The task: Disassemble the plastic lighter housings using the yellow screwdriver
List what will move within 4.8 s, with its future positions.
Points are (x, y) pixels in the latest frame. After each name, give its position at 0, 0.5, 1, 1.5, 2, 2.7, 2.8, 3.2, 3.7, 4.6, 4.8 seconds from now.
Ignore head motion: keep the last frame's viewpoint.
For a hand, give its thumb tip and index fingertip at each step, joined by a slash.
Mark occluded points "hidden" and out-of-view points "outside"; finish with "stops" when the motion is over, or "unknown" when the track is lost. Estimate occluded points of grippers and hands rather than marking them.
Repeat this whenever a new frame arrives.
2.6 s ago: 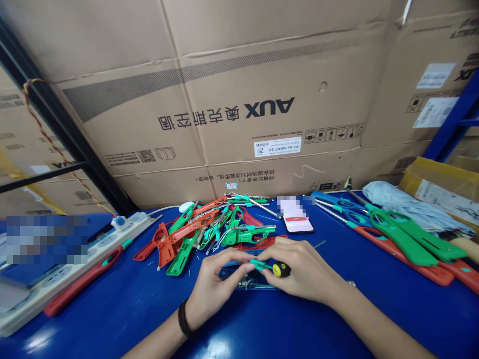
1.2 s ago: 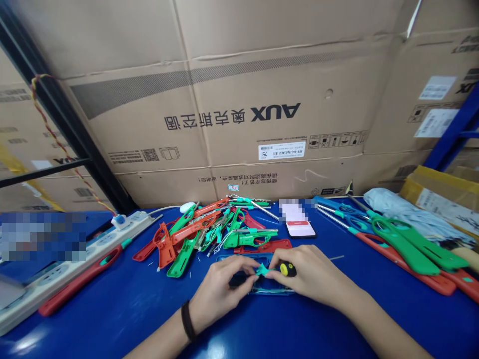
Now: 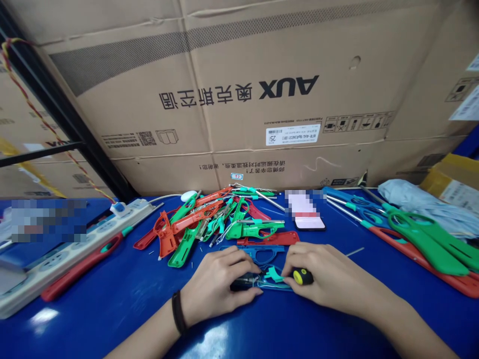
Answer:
yellow and black screwdriver: (303, 276) (300, 279) (299, 275) (300, 274) (299, 274) (290, 291) (289, 292) (283, 290) (277, 311) (289, 302) (282, 306)
blue lighter body with metal nozzle: (271, 284) (270, 283) (270, 284) (271, 284) (271, 287) (271, 285) (271, 285) (268, 282) (265, 280) (261, 284) (258, 282)
small teal trigger piece: (273, 274) (269, 274) (268, 275) (270, 275) (271, 276) (269, 278) (269, 277) (267, 275) (265, 271) (264, 279) (261, 276)
left hand: (261, 292)/(263, 276) (263, 293)/(264, 277) (262, 292)/(261, 282) (262, 290)/(266, 282) (263, 288)/(268, 286) (262, 288)/(264, 288) (262, 287)/(262, 284) (262, 289)/(267, 270) (261, 288)/(265, 282) (249, 294)/(258, 280) (250, 292)/(261, 283)
right hand: (293, 276)/(288, 283) (290, 278)/(285, 288) (286, 279)/(283, 287) (284, 276)/(283, 285) (284, 280)/(285, 287) (293, 289)/(284, 293) (291, 289)/(281, 292) (290, 289)/(278, 290) (283, 302)/(272, 300) (281, 296)/(264, 277) (279, 302)/(265, 281)

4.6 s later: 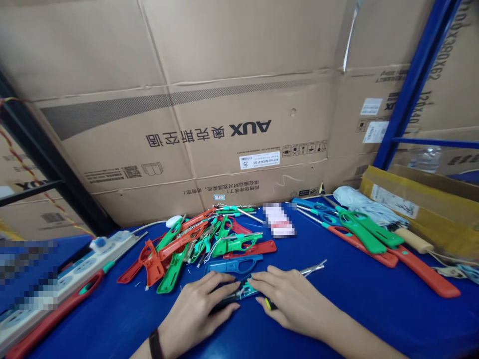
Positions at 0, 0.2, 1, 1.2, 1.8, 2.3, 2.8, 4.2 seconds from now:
yellow and black screwdriver: (269, 303) (265, 309) (266, 294) (269, 281) (327, 291) (290, 283) (297, 294) (281, 289)
blue lighter housing cover: (235, 265) (235, 265) (235, 265) (235, 265) (236, 268) (232, 270) (242, 283) (236, 288)
left hand: (235, 303)/(243, 289) (235, 300)/(245, 291) (234, 301)/(245, 288) (235, 306)/(242, 285) (221, 271)/(225, 269) (229, 268)/(226, 280) (238, 282)/(242, 269) (223, 298)/(229, 280)
right hand: (262, 299)/(248, 286) (262, 305)/(249, 289) (260, 304)/(256, 300) (267, 287)/(246, 278) (317, 285)/(297, 286) (281, 274)/(261, 251) (278, 292)/(266, 285) (264, 293)/(260, 288)

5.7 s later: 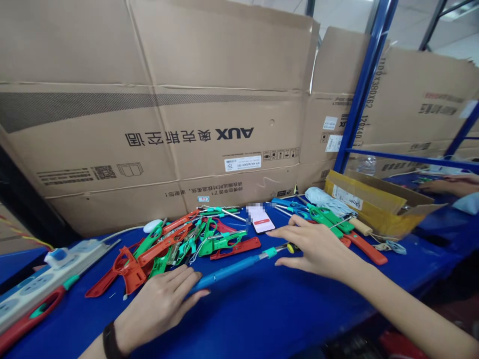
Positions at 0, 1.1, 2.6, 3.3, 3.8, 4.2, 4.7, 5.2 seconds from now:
yellow and black screwdriver: (293, 247) (280, 272) (283, 281) (264, 290) (253, 262) (242, 249) (247, 251) (248, 254)
blue lighter body with metal nozzle: (238, 269) (234, 291) (248, 289) (241, 291) (239, 272) stops
blue lighter housing cover: (231, 269) (225, 290) (240, 290) (233, 292) (231, 271) stops
small teal trigger piece: hidden (234, 291) (250, 284) hidden hidden (246, 274) stops
red lighter housing half: (130, 271) (130, 271) (130, 271) (130, 271) (115, 273) (112, 276) (122, 280) (122, 280)
left hand: (204, 291)/(202, 285) (210, 291)/(202, 309) (218, 306)/(226, 273) (165, 293)/(164, 293) (171, 288)/(172, 289) (174, 286)/(173, 283) (201, 266)/(200, 273) (202, 254)/(208, 256)
right hand: (278, 259)/(271, 239) (262, 281)/(266, 274) (271, 293)/(262, 279) (251, 295)/(243, 285) (244, 264)/(238, 267) (228, 248)/(223, 252) (234, 247)/(229, 251) (235, 250)/(230, 256)

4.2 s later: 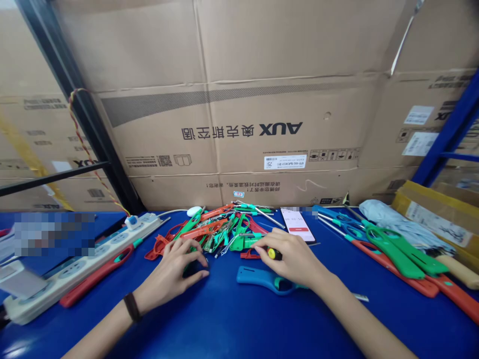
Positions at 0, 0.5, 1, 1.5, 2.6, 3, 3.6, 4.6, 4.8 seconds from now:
yellow and black screwdriver: (275, 254) (281, 258) (282, 262) (282, 264) (284, 261) (286, 258) (287, 255) (287, 230) (285, 229)
blue lighter body with metal nozzle: (271, 281) (271, 281) (271, 281) (271, 281) (267, 279) (268, 278) (273, 276) (288, 284) (288, 283)
blue lighter housing cover: (263, 277) (263, 277) (263, 277) (263, 277) (260, 276) (261, 276) (266, 274) (281, 281) (281, 279)
small teal trigger piece: (277, 283) (277, 283) (277, 283) (277, 283) (278, 281) (278, 275) (284, 277) hidden hidden
left hand: (206, 270)/(206, 267) (232, 260)/(230, 265) (234, 249)/(239, 251) (241, 261)/(244, 261) (241, 275)/(250, 274) (242, 295)/(252, 278) (244, 285)/(259, 272) (269, 290)/(274, 264) (269, 290)/(274, 267)
right hand: (261, 249)/(255, 252) (267, 251)/(261, 253) (268, 254)/(261, 258) (267, 256)/(260, 260) (269, 254)/(263, 257) (271, 249)/(265, 251) (272, 248)/(265, 248) (286, 204)/(280, 236) (280, 204)/(276, 236)

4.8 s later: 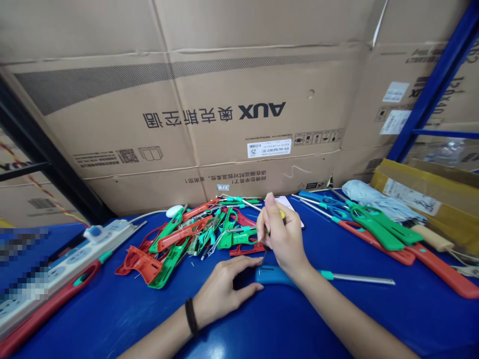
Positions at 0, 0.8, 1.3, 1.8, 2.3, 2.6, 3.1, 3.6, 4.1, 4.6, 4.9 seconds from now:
yellow and black screwdriver: (274, 224) (266, 227) (254, 234) (264, 232) (254, 233) (256, 234) (256, 234) (263, 232) (254, 237) stops
blue lighter body with metal nozzle: (281, 276) (277, 276) (276, 277) (273, 277) (268, 277) (270, 274) (264, 274) (263, 273) (266, 274) stops
blue lighter housing cover: (274, 274) (271, 274) (270, 275) (268, 275) (264, 275) (265, 272) (260, 272) (260, 272) (261, 273) stops
left hand: (261, 287)/(266, 262) (263, 288)/(267, 265) (263, 287)/(267, 266) (263, 287)/(267, 265) (261, 285)/(265, 271) (258, 284)/(265, 264) (253, 282)/(262, 263) stops
right hand: (267, 196)/(265, 233) (258, 202)/(255, 234) (256, 220)/(247, 223) (256, 228)/(257, 223) (251, 233)/(250, 228) (258, 222)/(249, 225) (260, 222)/(250, 228) (261, 226)/(251, 226) (257, 226)/(246, 228) (253, 230)/(257, 227) (258, 225)/(253, 225)

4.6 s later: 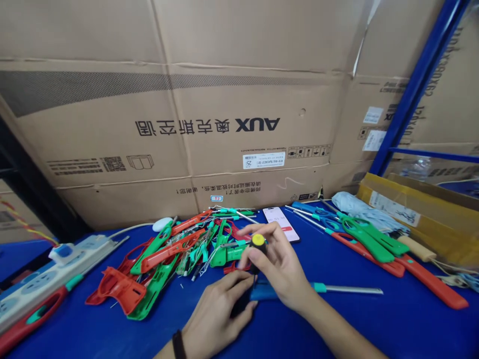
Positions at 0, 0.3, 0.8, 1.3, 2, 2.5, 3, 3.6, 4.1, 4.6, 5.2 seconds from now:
yellow and black screwdriver: (257, 251) (257, 251) (255, 250) (246, 266) (247, 249) (241, 266) (249, 261) (250, 253) (249, 253) (246, 262) (220, 301)
blue lighter body with metal nozzle: (268, 292) (266, 291) (265, 291) (302, 290) (269, 293) (257, 290) (262, 292) (266, 291) (267, 293) (267, 293) (300, 293)
blue lighter housing cover: (263, 291) (262, 289) (260, 290) (261, 290) (262, 290) (252, 289) (256, 290) (260, 289) (260, 290) (260, 290) (264, 283)
left hand: (253, 304)/(263, 283) (252, 303)/(261, 283) (252, 302)/(261, 283) (249, 298)/(254, 283) stops
right hand: (254, 247)/(257, 243) (259, 241)/(252, 241) (251, 252)/(254, 244) (239, 268)/(237, 257) (250, 231)/(235, 236) (247, 250)/(225, 258) (254, 245)/(236, 251) (258, 237)/(243, 243) (258, 235)/(245, 245) (252, 244)/(242, 249) (234, 265)/(234, 268)

